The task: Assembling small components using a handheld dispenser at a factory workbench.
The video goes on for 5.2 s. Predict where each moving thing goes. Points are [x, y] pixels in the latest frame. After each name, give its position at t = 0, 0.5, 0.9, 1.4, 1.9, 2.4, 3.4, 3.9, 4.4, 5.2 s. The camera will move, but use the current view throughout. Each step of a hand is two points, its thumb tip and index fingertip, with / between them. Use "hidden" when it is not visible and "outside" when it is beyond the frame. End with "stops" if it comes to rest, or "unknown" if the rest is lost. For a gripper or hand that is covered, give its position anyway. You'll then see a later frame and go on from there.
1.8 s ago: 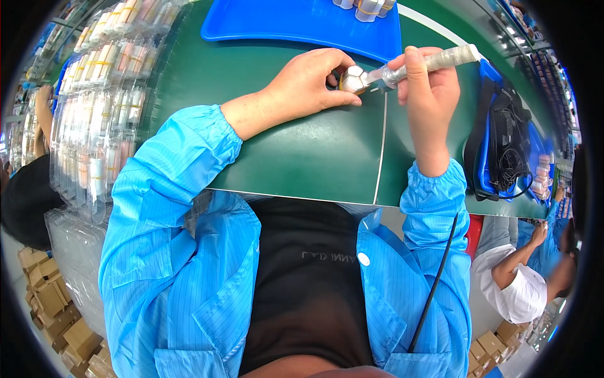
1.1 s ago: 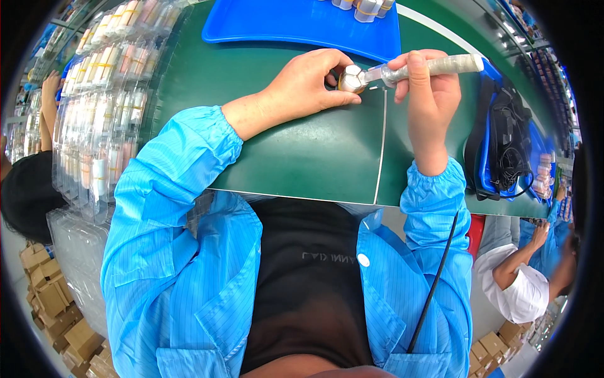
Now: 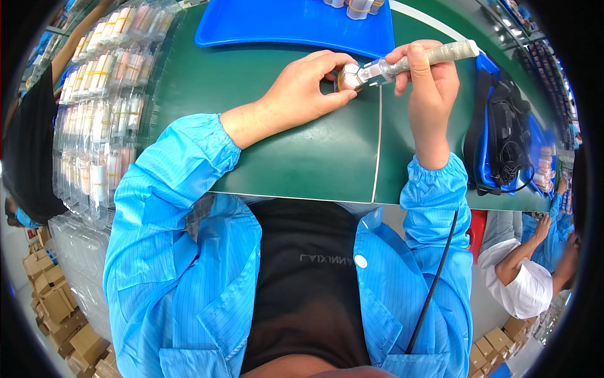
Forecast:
tape-wrapped handheld dispenser: [418, 61] [417, 62] [416, 63] [431, 60] [418, 59] [416, 59] [429, 57] [429, 58] [406, 63] [385, 59]
rubber-banded bundle of white tubes: [349, 77] [349, 79] [349, 78] [346, 80] [346, 77] [346, 76] [343, 60] [322, 56] [324, 48] [84, 115]
left hand: [353, 95]/[355, 64] [353, 97]/[354, 66] [351, 95]/[355, 66] [353, 99]/[349, 56] [350, 94]/[356, 62] [351, 93]/[357, 63] [335, 46]/[349, 48] [310, 38]/[350, 47] [310, 31]/[339, 33] [89, 115]/[75, 113]
right hand: [415, 45]/[409, 48] [401, 49]/[402, 52] [400, 52]/[400, 53] [435, 44]/[421, 47] [412, 45]/[403, 48] [407, 46]/[403, 48] [440, 41]/[418, 45] [438, 43]/[416, 46] [390, 51]/[388, 56] [369, 50]/[372, 53]

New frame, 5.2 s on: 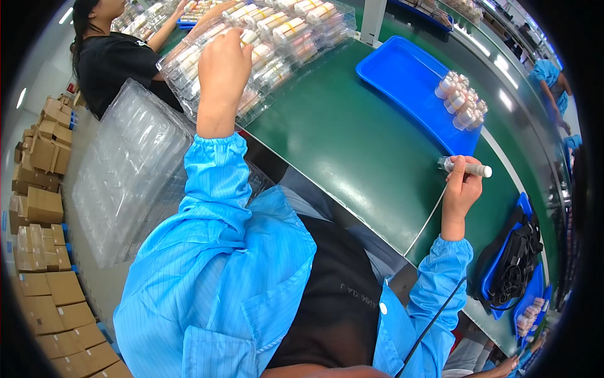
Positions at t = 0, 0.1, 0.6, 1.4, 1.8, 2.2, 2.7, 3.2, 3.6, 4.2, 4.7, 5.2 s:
tape-wrapped handheld dispenser: [465, 167] [466, 169] [463, 170] [476, 176] [490, 180] [484, 175] [480, 174] [482, 173] [481, 174] [489, 176] [483, 171] [484, 173]
rubber-banded bundle of white tubes: [444, 88] [444, 88] [444, 88] [445, 92] [435, 161] stops
left hand: [252, 43]/[240, 30] [253, 48]/[243, 37] [387, 67]/[390, 58] [446, 107]/[447, 85] [429, 174]/[443, 154] [430, 178]/[445, 156] [431, 178]/[445, 157] [431, 176]/[445, 157] [433, 175]/[447, 157] [433, 177]/[447, 152] [432, 174]/[447, 154] [431, 168]/[449, 155]
right hand: [460, 156]/[459, 159] [460, 157]/[459, 160] [454, 158]/[455, 162] [466, 162]/[466, 165] [495, 170]/[488, 168] [483, 163]/[479, 163] [473, 160]/[474, 164] [478, 158]/[478, 162] [475, 159]/[475, 164] [493, 166]/[486, 163] [480, 159]/[476, 162] [484, 160]/[481, 163]

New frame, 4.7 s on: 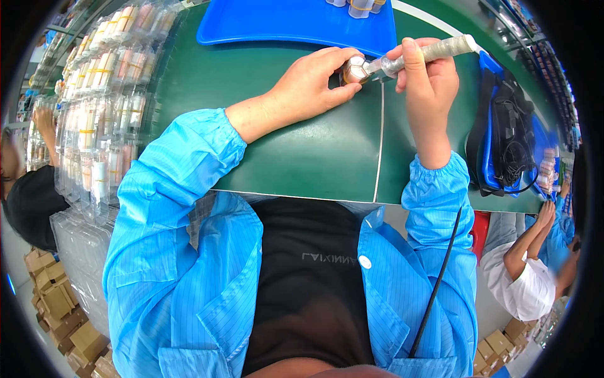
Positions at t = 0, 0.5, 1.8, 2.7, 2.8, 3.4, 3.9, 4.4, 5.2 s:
tape-wrapped handheld dispenser: [421, 55] [423, 57] [422, 54] [427, 53] [423, 53] [415, 55] [412, 55] [409, 54] [407, 51]
rubber-banded bundle of white tubes: [355, 71] [356, 70] [356, 68] [348, 56] [347, 56] [339, 52] [336, 52] [334, 48] [340, 59]
left hand: [356, 89]/[362, 54] [352, 83]/[365, 55] [355, 84]/[363, 53] [342, 46]/[356, 40] [338, 41]/[355, 39] [331, 35]/[356, 40] [328, 33]/[356, 40] [319, 30]/[356, 38] [357, 59]/[357, 56]
right hand: [408, 42]/[404, 47] [414, 41]/[412, 46] [410, 39]/[404, 45] [424, 38]/[414, 42] [417, 38]/[411, 43] [405, 41]/[402, 45] [399, 41]/[400, 46] [397, 42]/[399, 47] [393, 39]/[395, 44]

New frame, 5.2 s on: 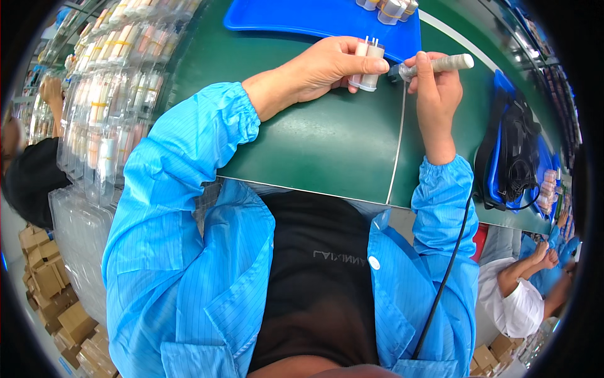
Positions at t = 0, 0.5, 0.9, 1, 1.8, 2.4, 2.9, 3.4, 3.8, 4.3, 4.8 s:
tape-wrapped handheld dispenser: [431, 66] [423, 73] [420, 68] [420, 70] [413, 72] [419, 84] [409, 85] [412, 86] [413, 84] [414, 84] [429, 77]
rubber-banded bundle of white tubes: [367, 65] [334, 30] [79, 93] [90, 85] [94, 88] hidden hidden hidden hidden hidden hidden
rubber-banded bundle of white tubes: hidden hidden hidden hidden hidden hidden hidden outside outside [375, 17] [380, 48]
left hand: [385, 68]/[383, 64] [341, 49]/[327, 18] [82, 86]/[69, 91] [94, 87]/[84, 91] [93, 91]/[95, 94] outside [411, 32]/[415, 12] [395, 19]/[400, 5] [379, 30]/[386, 19] [333, 19]/[335, 11] [368, 54]/[368, 38]
right hand: [420, 54]/[420, 59] [414, 59]/[411, 65] [411, 55]/[410, 62] [411, 56]/[410, 62] [400, 62]/[402, 65] [404, 73]/[406, 77] [394, 75]/[398, 82] [396, 75]/[399, 82] [400, 74]/[403, 80] [399, 74]/[401, 78] [414, 68]/[415, 74]

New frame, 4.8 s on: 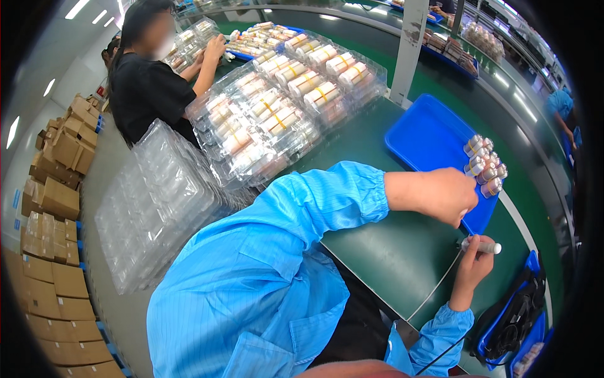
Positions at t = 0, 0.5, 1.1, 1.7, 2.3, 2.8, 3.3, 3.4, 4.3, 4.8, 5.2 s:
tape-wrapped handheld dispenser: [481, 246] [484, 239] [486, 232] [487, 228] [488, 226] [487, 229] [485, 230] [485, 231] [480, 235] stops
rubber-banded bundle of white tubes: [463, 213] [453, 237] [459, 224] [458, 217] [459, 217] [458, 220] [458, 222] [458, 223] [455, 224] [450, 228] [450, 228]
left hand: [456, 217]/[461, 205] [442, 251]/[458, 233] [453, 242]/[463, 219] [456, 233]/[463, 211] [456, 232]/[464, 211] [454, 235]/[463, 214] [453, 239]/[462, 217] [452, 239]/[462, 217] [452, 239]/[461, 215] [465, 203]/[469, 165] [354, 13]/outside
right hand: [475, 236]/[474, 240] [479, 230]/[478, 235] [482, 223]/[481, 226] [485, 217]/[485, 218] [485, 217]/[484, 219] [483, 220]/[482, 223] [481, 221]/[479, 225] [480, 221]/[478, 224] [474, 227]/[473, 228] stops

